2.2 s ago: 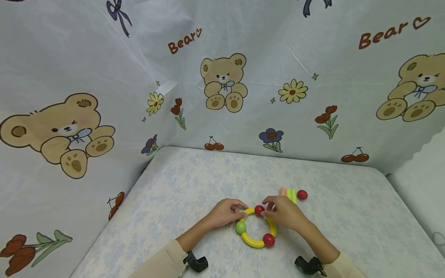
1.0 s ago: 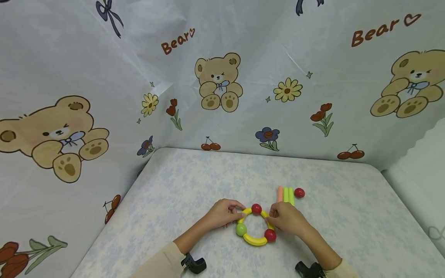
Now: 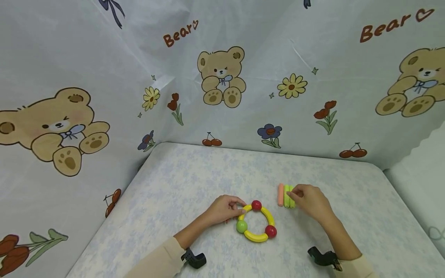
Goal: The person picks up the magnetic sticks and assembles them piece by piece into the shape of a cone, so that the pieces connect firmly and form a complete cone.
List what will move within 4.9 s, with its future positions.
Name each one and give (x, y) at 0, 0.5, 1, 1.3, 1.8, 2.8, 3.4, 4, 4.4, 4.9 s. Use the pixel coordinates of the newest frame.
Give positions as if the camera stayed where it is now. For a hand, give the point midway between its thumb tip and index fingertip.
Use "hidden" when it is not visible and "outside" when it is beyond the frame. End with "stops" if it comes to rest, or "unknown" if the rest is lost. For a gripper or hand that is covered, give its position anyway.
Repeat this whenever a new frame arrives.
lime green magnetic stick: (292, 197) (292, 196) (292, 197) (294, 199) (295, 203) (285, 197) (267, 195) (261, 195) stops
right hand: (293, 198) (300, 204) (298, 207) (301, 211) (301, 213) (288, 205) (270, 203) (264, 203) (263, 203) (264, 208)

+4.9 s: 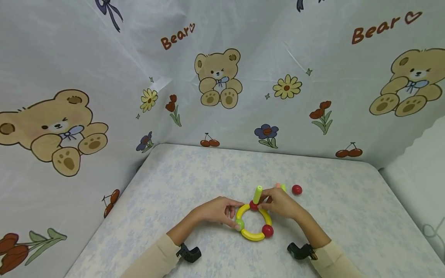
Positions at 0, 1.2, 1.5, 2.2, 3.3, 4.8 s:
yellow magnetic ring with red and green balls: (254, 222) (252, 220) (251, 219) (245, 218) stops
lime green magnetic stick: (257, 195) (267, 198) (268, 201) (264, 210) (265, 214) (262, 218)
left hand: (245, 217) (240, 212) (239, 208) (238, 205) (241, 206) (240, 203)
right hand: (260, 206) (268, 210) (268, 212) (266, 221) (268, 225) (290, 194)

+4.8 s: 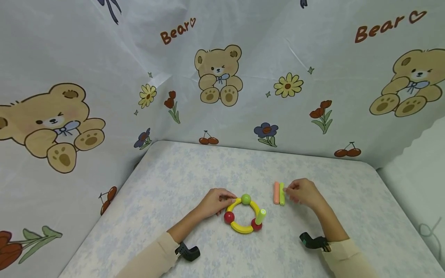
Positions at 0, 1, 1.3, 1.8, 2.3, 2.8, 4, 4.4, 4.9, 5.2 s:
lime green magnetic stick: (282, 194) (284, 196) (284, 197) (285, 191) (277, 189) (268, 189) (248, 191) stops
left hand: (239, 201) (239, 201) (239, 201) (239, 201) (240, 201) (239, 201) (239, 201) (239, 200) (237, 212) (236, 207)
right hand: (289, 193) (288, 202) (288, 203) (289, 196) (281, 194) (271, 194) (251, 196) (252, 198) (251, 201) (254, 201)

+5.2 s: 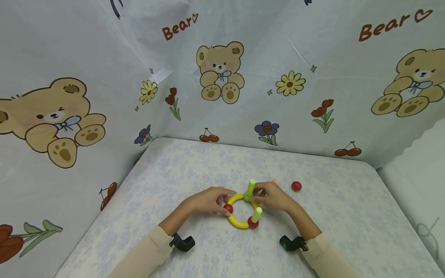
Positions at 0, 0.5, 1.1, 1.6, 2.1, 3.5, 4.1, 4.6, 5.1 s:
lime green magnetic stick: (257, 215) (241, 216) (235, 214) (233, 207) stops
lime green magnetic stick: (250, 188) (257, 195) (261, 203) (263, 209) (262, 212) stops
salmon pink magnetic stick: (275, 181) (275, 181) (275, 181) (275, 181) (275, 181) (274, 190) (269, 188) (262, 186) (255, 186)
left hand: (236, 205) (234, 200) (240, 198) (248, 196) (247, 197) (240, 201) stops
right hand: (253, 199) (265, 205) (268, 213) (269, 219) (271, 219) (278, 195) (272, 192) (264, 189) (257, 190)

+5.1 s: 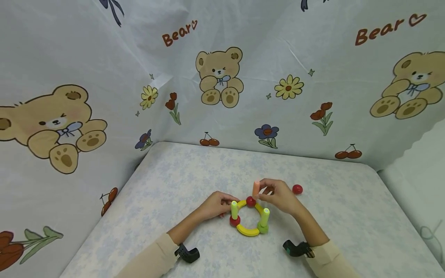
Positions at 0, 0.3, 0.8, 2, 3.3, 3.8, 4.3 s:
red magnetic ball: (298, 189) (298, 189) (298, 189) (298, 189) (287, 186) (277, 183) (270, 182)
right hand: (258, 194) (257, 196) (257, 196) (301, 185) (288, 186) (279, 183) (272, 184)

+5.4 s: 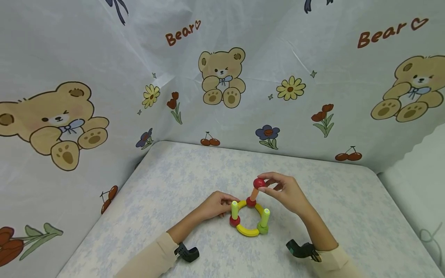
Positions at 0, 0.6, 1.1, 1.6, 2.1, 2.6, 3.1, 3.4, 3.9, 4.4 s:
red magnetic ball: (259, 184) (258, 184) (256, 186) (252, 191) (251, 192) stops
left hand: (241, 205) (234, 199) (240, 211) (246, 207) (247, 207) (247, 207) (247, 207) (247, 204) (248, 198) (250, 202)
right hand: (262, 184) (262, 184) (261, 187) (257, 192) (255, 194) (254, 195) (267, 190) (278, 208) (267, 218) (262, 216)

